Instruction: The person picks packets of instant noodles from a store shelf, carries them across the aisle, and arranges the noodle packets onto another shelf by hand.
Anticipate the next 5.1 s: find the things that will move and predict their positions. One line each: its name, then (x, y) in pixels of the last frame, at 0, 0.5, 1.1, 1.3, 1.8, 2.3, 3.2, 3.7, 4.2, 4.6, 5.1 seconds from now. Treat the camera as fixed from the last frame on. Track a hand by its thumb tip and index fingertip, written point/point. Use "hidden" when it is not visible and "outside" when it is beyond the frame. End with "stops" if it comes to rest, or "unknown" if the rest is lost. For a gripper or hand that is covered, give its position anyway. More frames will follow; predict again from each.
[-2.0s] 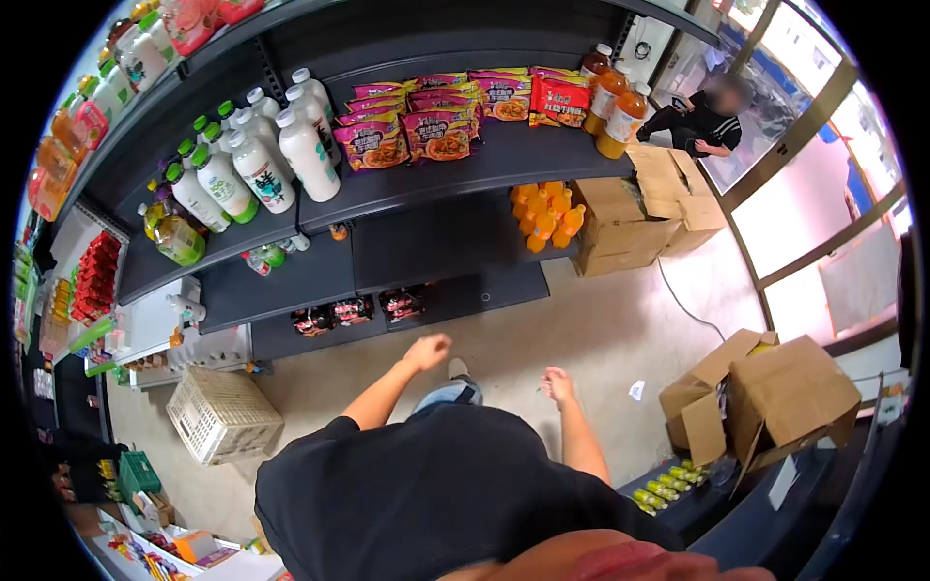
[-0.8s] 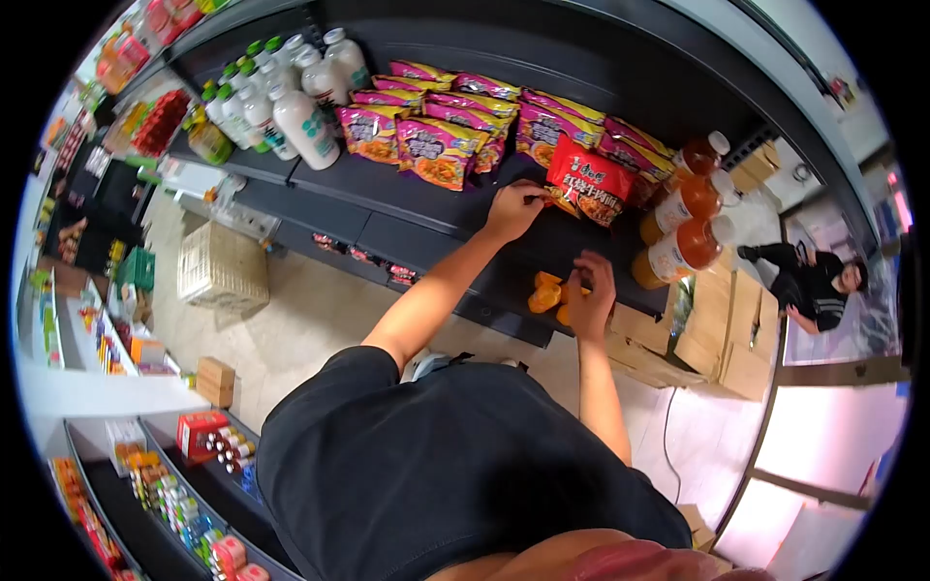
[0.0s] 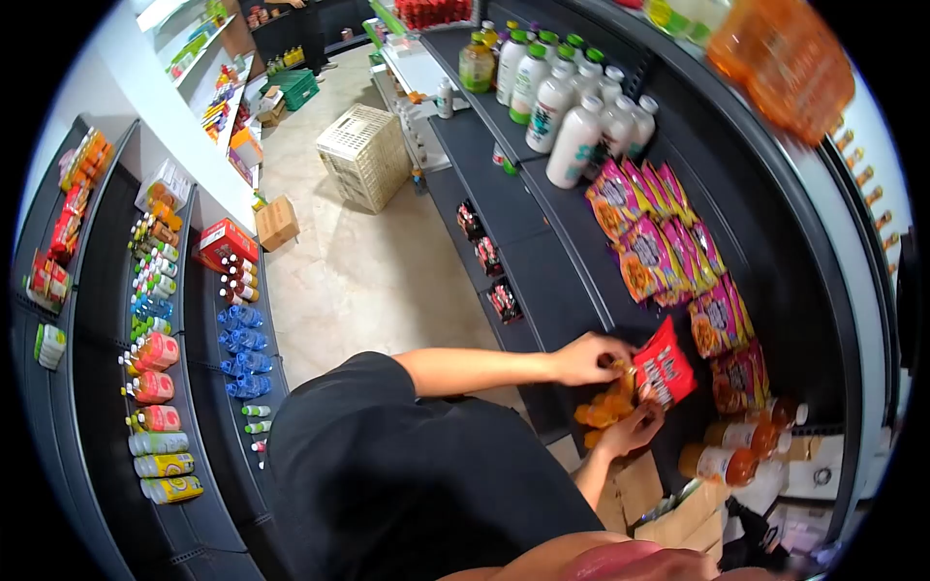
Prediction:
red instant noodle packet: (661, 367) (408, 237) (298, 195) (277, 167) (221, 171) (156, 196) (78, 200) stops
left hand: (620, 375)/(628, 365) (389, 289)/(390, 253) (298, 224)/(291, 205) (279, 189)/(269, 175) (224, 186)/(213, 185) (163, 212)/(154, 215) (93, 195)/(81, 205) (93, 193)/(85, 200) (94, 194)/(88, 204) (94, 194)/(89, 202) (106, 196)/(104, 196)
right hand: (650, 404)/(653, 400) (460, 261)/(458, 261) (344, 204)/(343, 207) (315, 174)/(315, 176) (248, 170)/(248, 169) (177, 192)/(175, 186) (91, 184)/(86, 184) (97, 149)/(93, 153) (128, 85)/(123, 81) (128, 86)/(124, 78) (103, 122)/(100, 111)

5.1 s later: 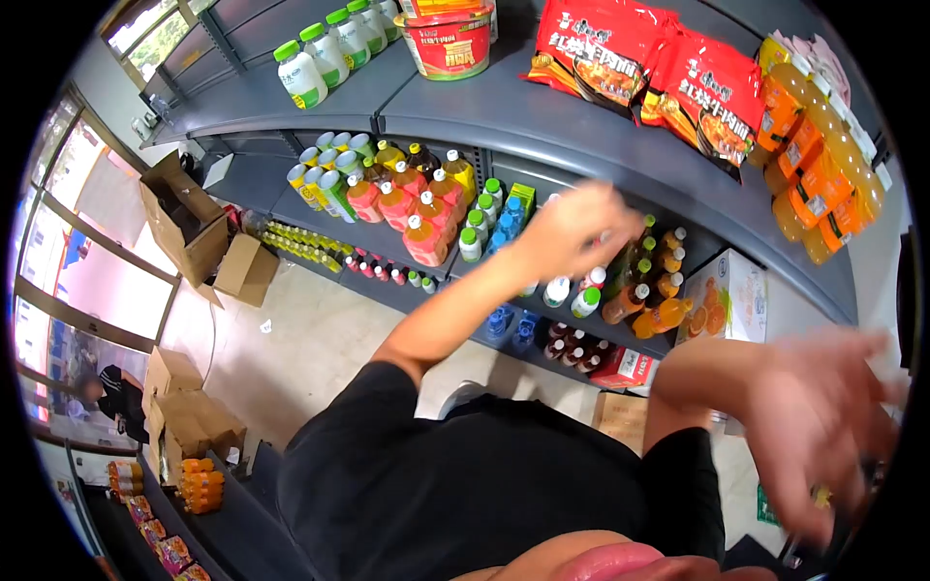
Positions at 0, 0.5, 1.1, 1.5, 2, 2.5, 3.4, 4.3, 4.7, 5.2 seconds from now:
purple instant noodle packet: (138, 510) (138, 510) (138, 510) (138, 510) (138, 510) (138, 510) (138, 510) (138, 510) (146, 531) (145, 526)
left hand: (626, 243)/(627, 232) (476, 347)/(482, 335) (472, 343)/(474, 335) (489, 354)/(490, 349) (468, 364)/(470, 348) (334, 391)/(331, 379) (192, 457)/(189, 454) (156, 514)/(156, 530) (156, 527)/(164, 549) (158, 526)/(164, 537)

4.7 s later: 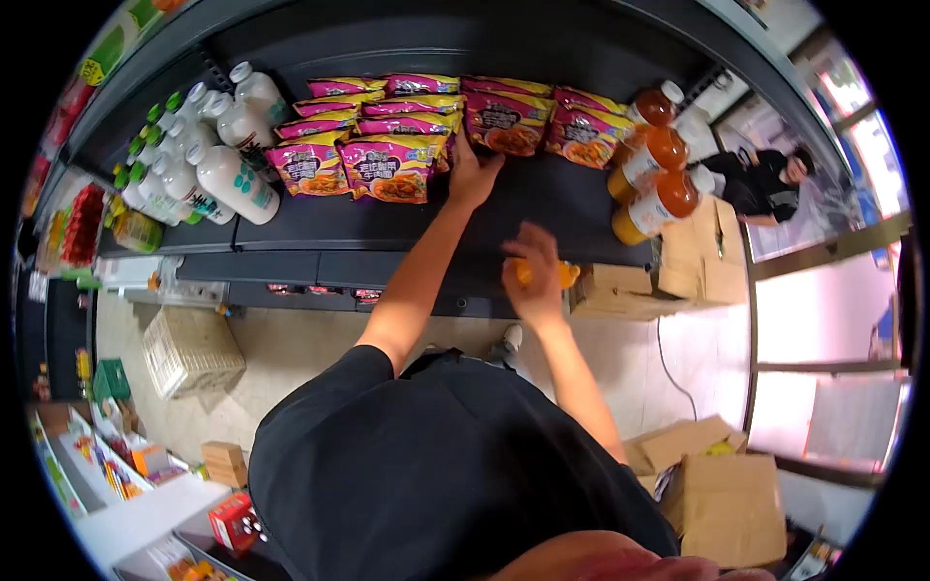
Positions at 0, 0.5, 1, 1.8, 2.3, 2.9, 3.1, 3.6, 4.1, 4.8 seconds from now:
purple instant noodle packet: (506, 123) (519, 132) (531, 189) (249, 419) (187, 496) (195, 553) outside hidden hidden hidden
left hand: (504, 156)/(461, 119) (503, 160)/(482, 144) (518, 223)/(508, 201) (251, 431)/(251, 422) (198, 505)/(203, 498) (209, 564)/(216, 568) outside unknown
right hand: (511, 265)/(511, 245) (534, 174)/(567, 146) (547, 213)/(576, 182) (259, 404)/(250, 396) (179, 477)/(183, 477) (194, 535)/(187, 533) (182, 560)/(169, 558) unknown

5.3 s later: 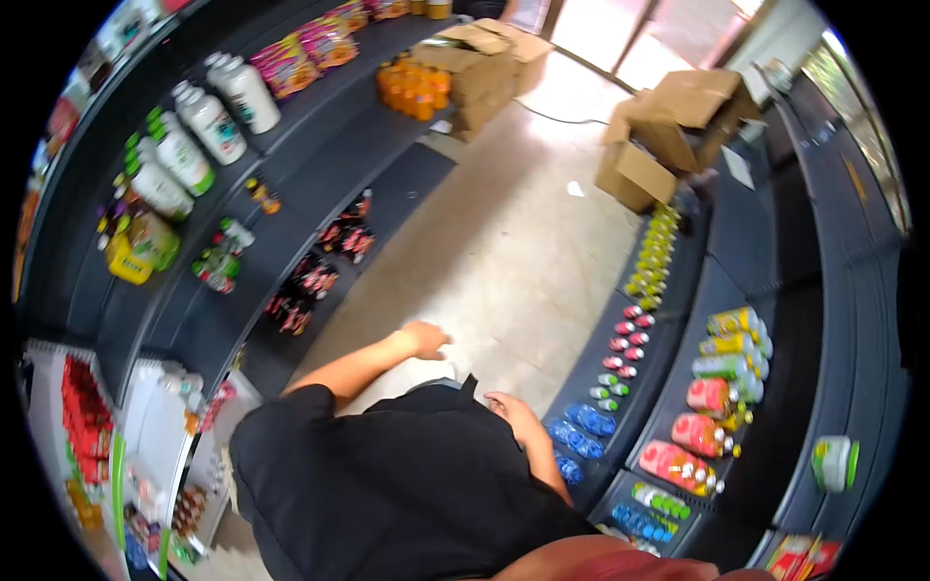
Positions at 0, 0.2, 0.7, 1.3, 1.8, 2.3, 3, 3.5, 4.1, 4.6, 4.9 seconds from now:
purple instant noodle packet: (387, 6) (387, 6) (387, 6) (387, 6) (387, 6) (391, 6) (391, 18) (395, 28) (392, 173) (411, 279) (354, 358)
left hand: (442, 361)/(448, 344) (477, 334)/(484, 325) (459, 243)/(458, 241) (476, 134)/(477, 133) (419, 26)/(413, 24) (386, 18)/(375, 20) (385, 30)/(384, 32) (407, 39)/(388, 39) (408, 180)/(402, 201) (430, 289)/(435, 300) (390, 363)/(397, 372)
right hand: (491, 411)/(489, 397) (465, 358)/(467, 344) (457, 277)/(454, 269) (492, 144)/(485, 139) (466, 93)/(461, 92) (462, 77)/(457, 77) (406, 21)/(402, 9) (406, 30)/(399, 24) (404, 164)/(386, 171) (410, 262)/(400, 272) (348, 340)/(336, 353)

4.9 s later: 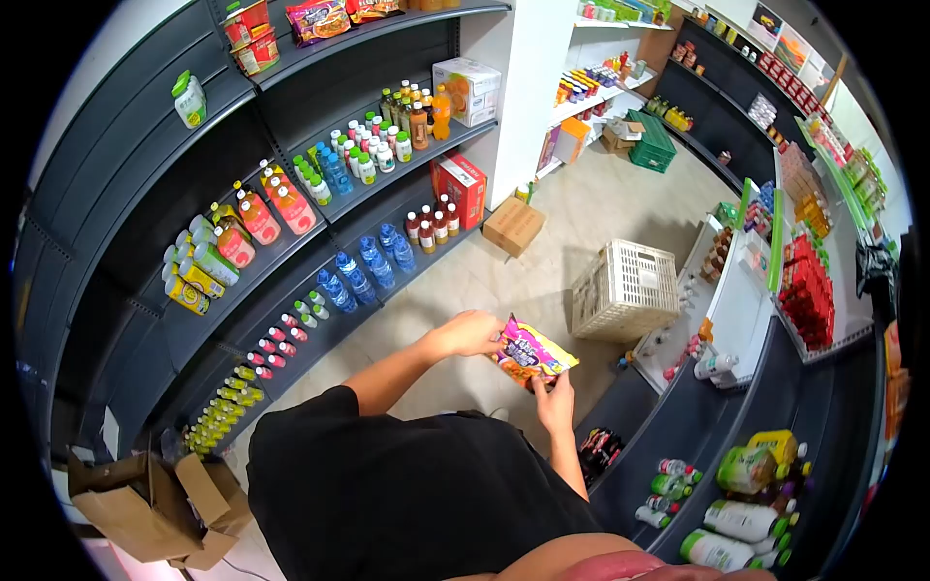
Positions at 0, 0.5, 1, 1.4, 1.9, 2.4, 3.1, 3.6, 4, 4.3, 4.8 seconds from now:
purple instant noodle packet: (532, 354) (548, 251) (486, 141) (432, 25) (379, 1) stops
left hand: (500, 346)/(495, 339) (522, 268)/(516, 252) (468, 165)/(459, 151) (418, 38)/(413, 36) (387, 19)/(377, 2) (389, 13)/(387, 6) (388, 17)/(381, 10) (387, 15)/(382, 14) (384, 14)/(385, 13) (411, 113)/(409, 115) (471, 403)/(472, 409)
right hand: (536, 377)/(549, 368) (559, 270)/(571, 259) (497, 159)/(508, 149) (442, 50)/(449, 25) (398, 12)/outside (404, 12)/(400, 1) (400, 12)/(397, 3) (400, 13)/(410, 13) (405, 14)/(415, 14) (403, 13)/(416, 12) (395, 58)/(400, 71)

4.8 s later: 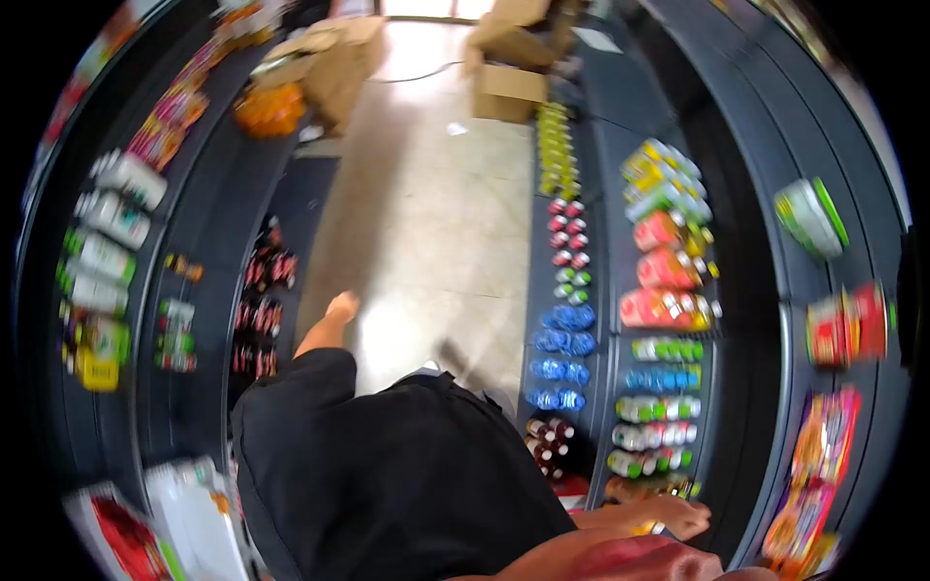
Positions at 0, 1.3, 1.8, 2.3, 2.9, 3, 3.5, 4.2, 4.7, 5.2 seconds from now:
purple instant noodle packet: hidden (188, 80) (188, 80) (188, 80) (187, 90) (193, 88) (218, 75) (218, 86) (231, 218) (307, 304)
left hand: (356, 301)/(353, 298) (318, 247)/(320, 246) (298, 221)/(303, 226) (288, 106)/(290, 106) (263, 110)/(257, 108) (256, 105)/(250, 103) (220, 81)/(202, 78) (218, 88)/(211, 95) (238, 205)/(240, 212) (308, 278)/(330, 299)
right hand: (711, 511)/(692, 508) (358, 165)/(363, 167) (267, 124)/(264, 121) (208, 73)/(199, 65) (194, 81)/(184, 77) (199, 79)/(189, 76) (227, 71)/(221, 69) (219, 69)/(214, 63) (220, 204)/(205, 217) (293, 294)/(280, 328)

